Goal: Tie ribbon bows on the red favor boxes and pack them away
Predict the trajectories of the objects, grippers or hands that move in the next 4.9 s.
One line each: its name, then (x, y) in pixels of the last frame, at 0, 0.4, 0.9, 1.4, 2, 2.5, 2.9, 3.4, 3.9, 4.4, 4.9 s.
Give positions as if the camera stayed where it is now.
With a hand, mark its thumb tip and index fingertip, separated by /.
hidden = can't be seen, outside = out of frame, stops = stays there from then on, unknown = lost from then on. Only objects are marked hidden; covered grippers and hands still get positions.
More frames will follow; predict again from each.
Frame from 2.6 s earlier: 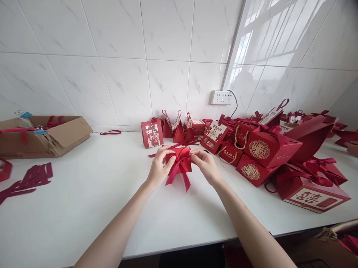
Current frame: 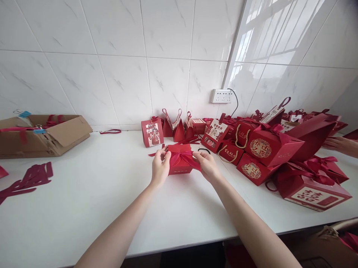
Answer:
small red favor box with ribbon bow: (180, 159) (178, 164) (183, 155) (198, 143) (178, 160) (177, 162) (178, 162) (177, 162) (173, 161) (173, 161) (176, 161)
left hand: (169, 152)/(168, 157) (168, 150)/(167, 153) (149, 147)/(155, 149) (160, 150)/(163, 152) (172, 154)/(168, 145) (180, 163)/(171, 150) (177, 161)/(171, 151) (179, 161)/(168, 154) (176, 156)/(164, 154) (177, 157)/(164, 153) (180, 161)/(168, 153)
right hand: (191, 151)/(192, 156) (193, 159)/(188, 150) (191, 156)/(187, 148) (207, 143)/(188, 145) (188, 174)/(186, 144) (197, 149)/(193, 158) (190, 153)/(192, 162) (188, 158)/(194, 164) (188, 162)/(191, 165) (186, 171)/(192, 179) (188, 154)/(192, 161)

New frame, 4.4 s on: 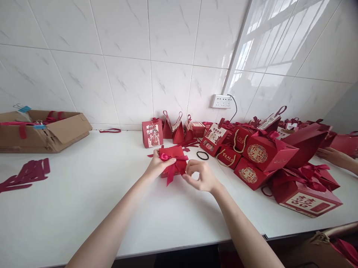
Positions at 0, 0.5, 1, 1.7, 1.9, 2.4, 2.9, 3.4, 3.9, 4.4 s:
left hand: (177, 158)/(164, 154) (179, 162)/(168, 154) (179, 163)/(169, 153) (168, 153)/(165, 159) (167, 154)/(165, 159) (167, 154)/(165, 159) (173, 155)/(166, 157) (171, 157)/(166, 145) (174, 157)/(165, 145) (175, 157)/(164, 147)
right hand: (185, 172)/(191, 180) (187, 155)/(191, 163) (187, 155)/(191, 164) (188, 155)/(190, 162) (188, 155)/(191, 161) (188, 154)/(191, 161) (184, 158)/(187, 161) (180, 164)/(186, 164) (179, 169)/(187, 175) (174, 180)/(177, 190)

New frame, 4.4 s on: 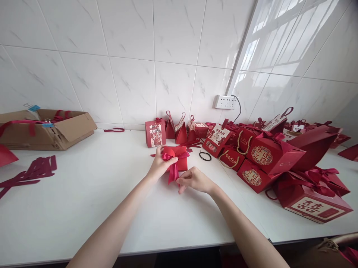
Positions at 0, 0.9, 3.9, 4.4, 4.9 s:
small red favor box with ribbon bow: (175, 159) (200, 146) outside outside hidden
left hand: (177, 157)/(167, 147) (163, 144)/(172, 146) unknown
right hand: (177, 180)/(179, 190) (212, 145)/(194, 145) outside outside unknown

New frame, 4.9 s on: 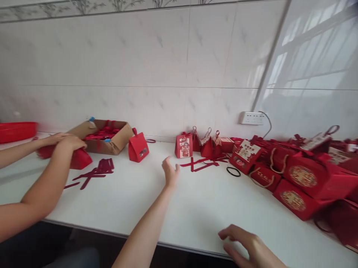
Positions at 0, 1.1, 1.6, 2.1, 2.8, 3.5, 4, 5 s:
red favor box with window and ribbon loop: (138, 147) hidden hidden (167, 149) (214, 167) (213, 163) (209, 164) (214, 163)

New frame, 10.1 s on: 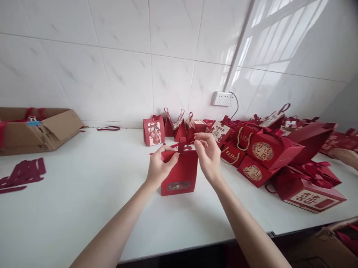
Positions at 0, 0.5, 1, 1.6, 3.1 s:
left hand: (178, 152)/(175, 154) (177, 154)/(174, 156) (178, 153)/(174, 156) (158, 138)/(158, 141) (179, 153)/(177, 154)

